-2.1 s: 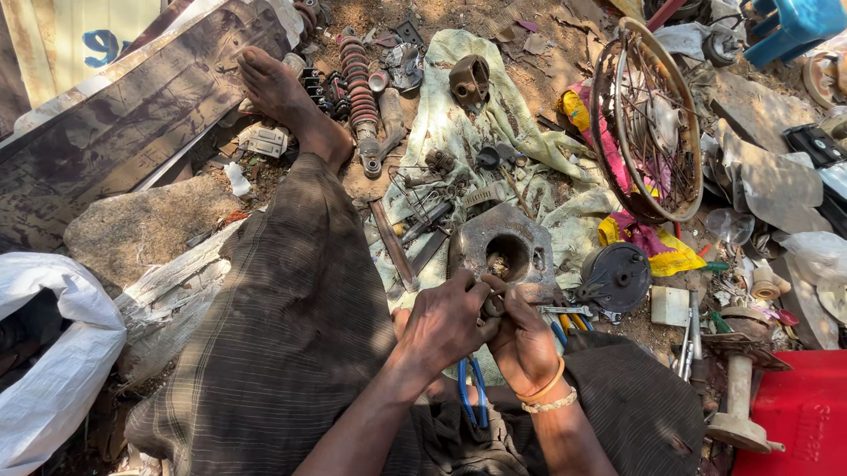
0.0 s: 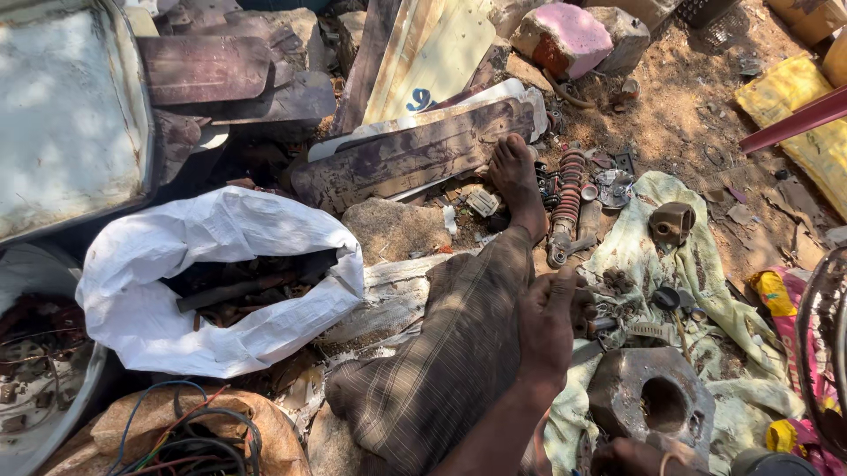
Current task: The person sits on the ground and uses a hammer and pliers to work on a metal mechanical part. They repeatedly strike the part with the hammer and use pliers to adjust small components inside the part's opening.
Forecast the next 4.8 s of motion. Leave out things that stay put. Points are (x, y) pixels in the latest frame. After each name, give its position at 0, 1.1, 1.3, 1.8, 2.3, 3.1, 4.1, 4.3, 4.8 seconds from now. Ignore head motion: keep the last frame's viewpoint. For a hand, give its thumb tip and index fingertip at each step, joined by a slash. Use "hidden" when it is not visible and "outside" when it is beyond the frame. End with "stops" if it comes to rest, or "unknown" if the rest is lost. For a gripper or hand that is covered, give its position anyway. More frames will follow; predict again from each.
rusty flat metal mechanical part: (581, 307) (632, 395) (667, 434) (663, 434) (668, 432) (667, 435) (670, 445) (666, 440) (668, 438)
left hand: (566, 271)/(582, 289) (629, 360)/(654, 381) (673, 413)/(681, 412) (670, 411)/(670, 407) (678, 415)/(679, 410) (695, 432)/(688, 418) (694, 429)/(689, 412) (688, 420)/(681, 408) (687, 421)/(680, 406)
right hand: (596, 455)/(591, 442) (671, 473)/(657, 460) (681, 439)/(649, 439) (676, 425)/(657, 425) (688, 427)/(666, 422) (690, 432)/(670, 419) (678, 439)/(658, 426) stops

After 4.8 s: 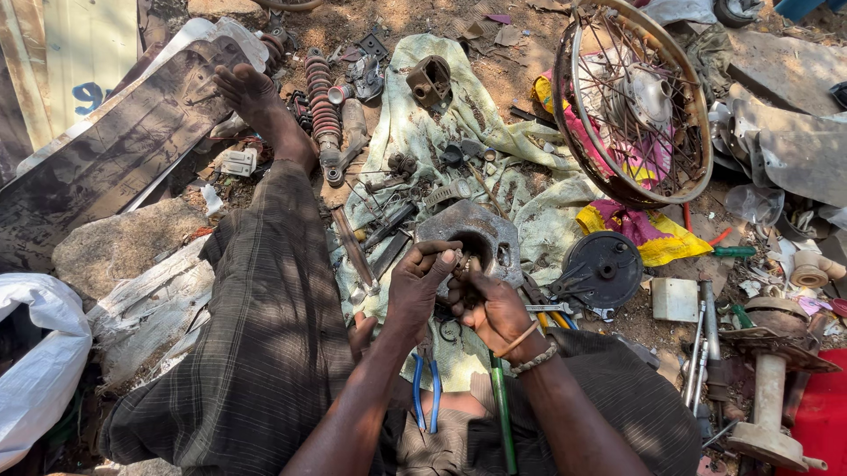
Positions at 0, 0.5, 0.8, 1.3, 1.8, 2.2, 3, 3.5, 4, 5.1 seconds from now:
rusty flat metal mechanical part: (458, 280) (455, 280) (450, 285) (465, 300) (463, 319) (448, 297) (465, 300) (465, 301) (451, 312) (410, 288)
left hand: (451, 258)/(453, 248) (448, 257)/(450, 247) (441, 254)/(445, 249) (457, 267)/(470, 267) (467, 281)/(468, 297) (441, 255)/(457, 285) (455, 297)/(448, 295) (451, 296)/(452, 281) (448, 312)/(444, 291) (418, 263)/(400, 232)
right hand: (470, 275)/(457, 278) (469, 272)/(454, 281) (472, 274)/(459, 275) (493, 259)/(460, 272) (481, 271)/(453, 283) (500, 265)/(461, 276) (488, 284)/(481, 276) (494, 275)/(476, 276) (478, 278)/(448, 291) (479, 235)/(450, 246)

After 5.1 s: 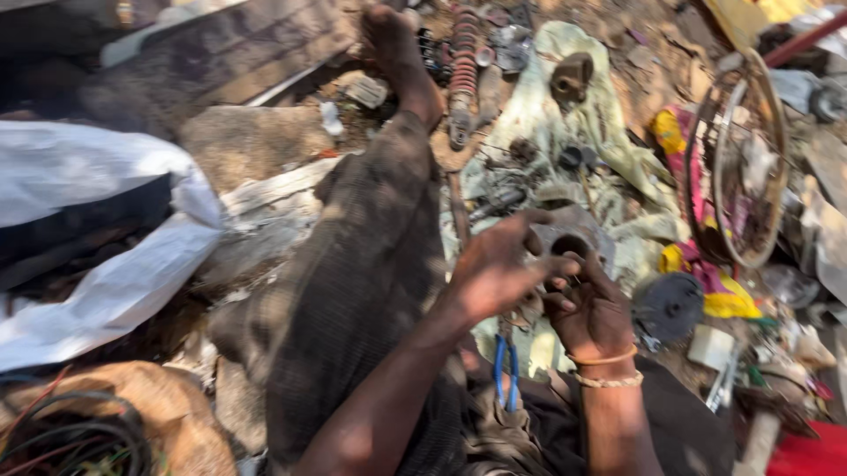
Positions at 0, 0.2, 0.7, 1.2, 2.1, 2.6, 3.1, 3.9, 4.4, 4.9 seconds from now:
rusty flat metal mechanical part: (532, 284) (478, 238) (485, 228) (483, 211) (420, 199) (439, 176) (517, 189) hidden hidden hidden
left hand: (558, 266)/(535, 224) (484, 183)/(488, 190) (475, 174)/(487, 186) (461, 173)/(484, 182) (387, 183)/(431, 178) (424, 162)/(438, 158) (502, 182)/(508, 169) (424, 169)/(417, 161) (435, 183)/(431, 174) (574, 292)/(567, 272)
right hand: (610, 258)/(578, 257) (580, 294)/(573, 292) (490, 308)/(491, 297) (523, 281)/(525, 271) (519, 323)/(507, 311) (536, 70)/outside (535, 219)/(527, 199) (493, 132)/(500, 65) (683, 327)/(670, 320) (700, 325)/(693, 319)

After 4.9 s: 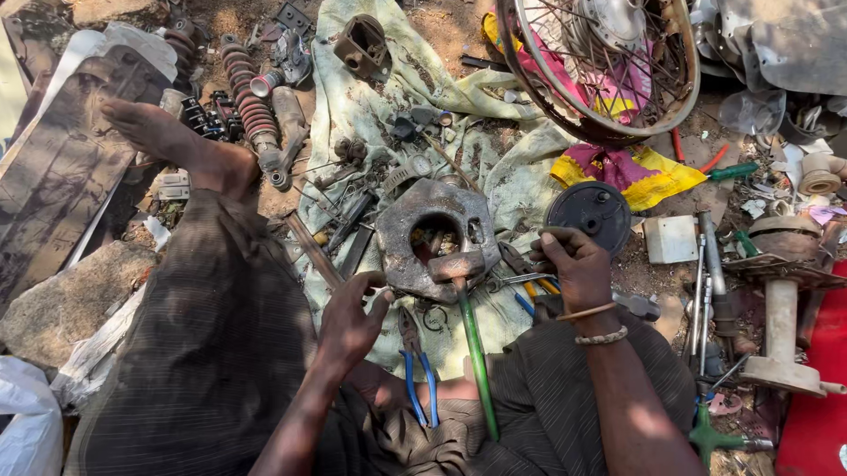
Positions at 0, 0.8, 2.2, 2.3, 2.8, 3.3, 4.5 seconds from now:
small dark greasy metal assembly: (349, 149) (349, 149) (399, 274) (394, 272) (414, 273) (410, 268) (405, 256)
left hand: (389, 293)/(380, 274) (330, 157)/(328, 132) (365, 301)/(351, 260) (373, 304)/(355, 259) (369, 319)/(349, 268) (366, 302)/(357, 258) (339, 293)/(364, 265)
right hand: (548, 240)/(543, 235) (530, 230)/(528, 227) (398, 299)/(399, 290) (378, 298)/(379, 289) (395, 281)/(398, 275) (388, 286)/(391, 270) (371, 296)/(373, 279)

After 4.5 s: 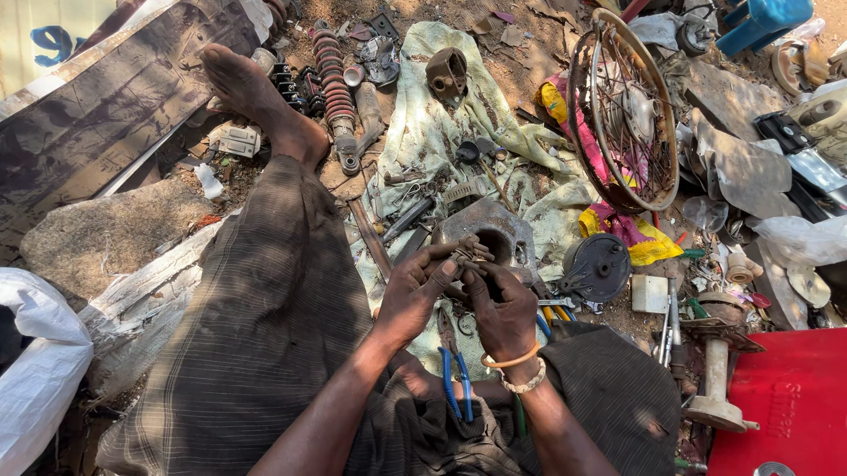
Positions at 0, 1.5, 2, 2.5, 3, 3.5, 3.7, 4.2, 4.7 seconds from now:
small dark greasy metal assembly: (470, 255) (470, 270) (469, 278) (478, 297) (467, 298) (467, 287) (470, 275) (482, 275) (478, 278)
left hand: (453, 266)/(462, 249) (455, 274)/(457, 267) (457, 272)/(461, 272) (479, 306)/(473, 297) (493, 299)/(483, 287) (500, 303)/(504, 275) (508, 296)/(498, 286) (525, 295)/(514, 284) (515, 293)/(501, 285)
right hand: (469, 277)/(469, 263) (468, 284)/(473, 263) (481, 292)/(475, 264) (486, 310)/(489, 295) (500, 297)/(486, 281) (500, 299)/(491, 274) (509, 301)/(502, 272) stops

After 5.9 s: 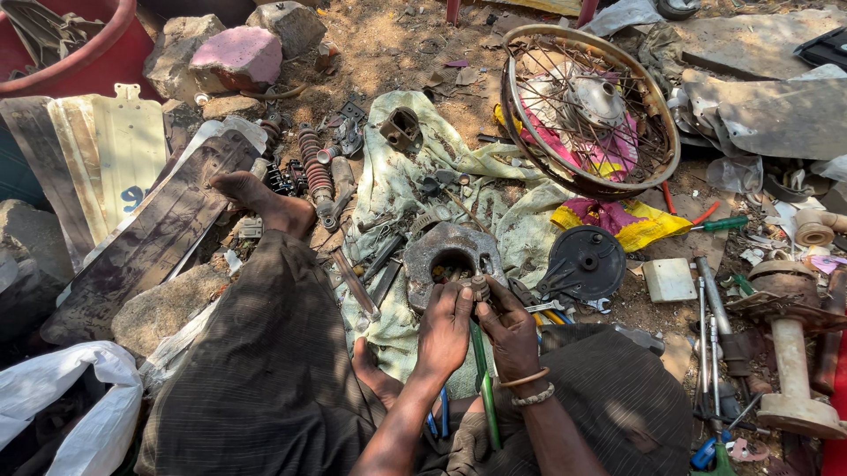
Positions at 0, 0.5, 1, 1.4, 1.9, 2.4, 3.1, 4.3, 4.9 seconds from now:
small dark greasy metal assembly: (475, 288) (472, 289) (470, 291) (475, 290) (467, 288) (462, 289) (464, 293) (460, 287) (456, 292)
left hand: (468, 290)/(464, 288) (468, 294)/(462, 285) (465, 291)/(463, 292) (466, 293)/(460, 292) (462, 294)/(458, 286) (454, 296)/(452, 291) (455, 294)/(455, 295) (449, 299)/(445, 296) (449, 297)/(447, 297)
right hand: (482, 308)/(485, 280) (478, 307)/(483, 280) (478, 309)/(483, 282) (480, 306)/(485, 281) (475, 309)/(479, 282) (471, 304)/(472, 281) (471, 309)/(472, 284) (473, 305)/(475, 281) (469, 312)/(469, 288)

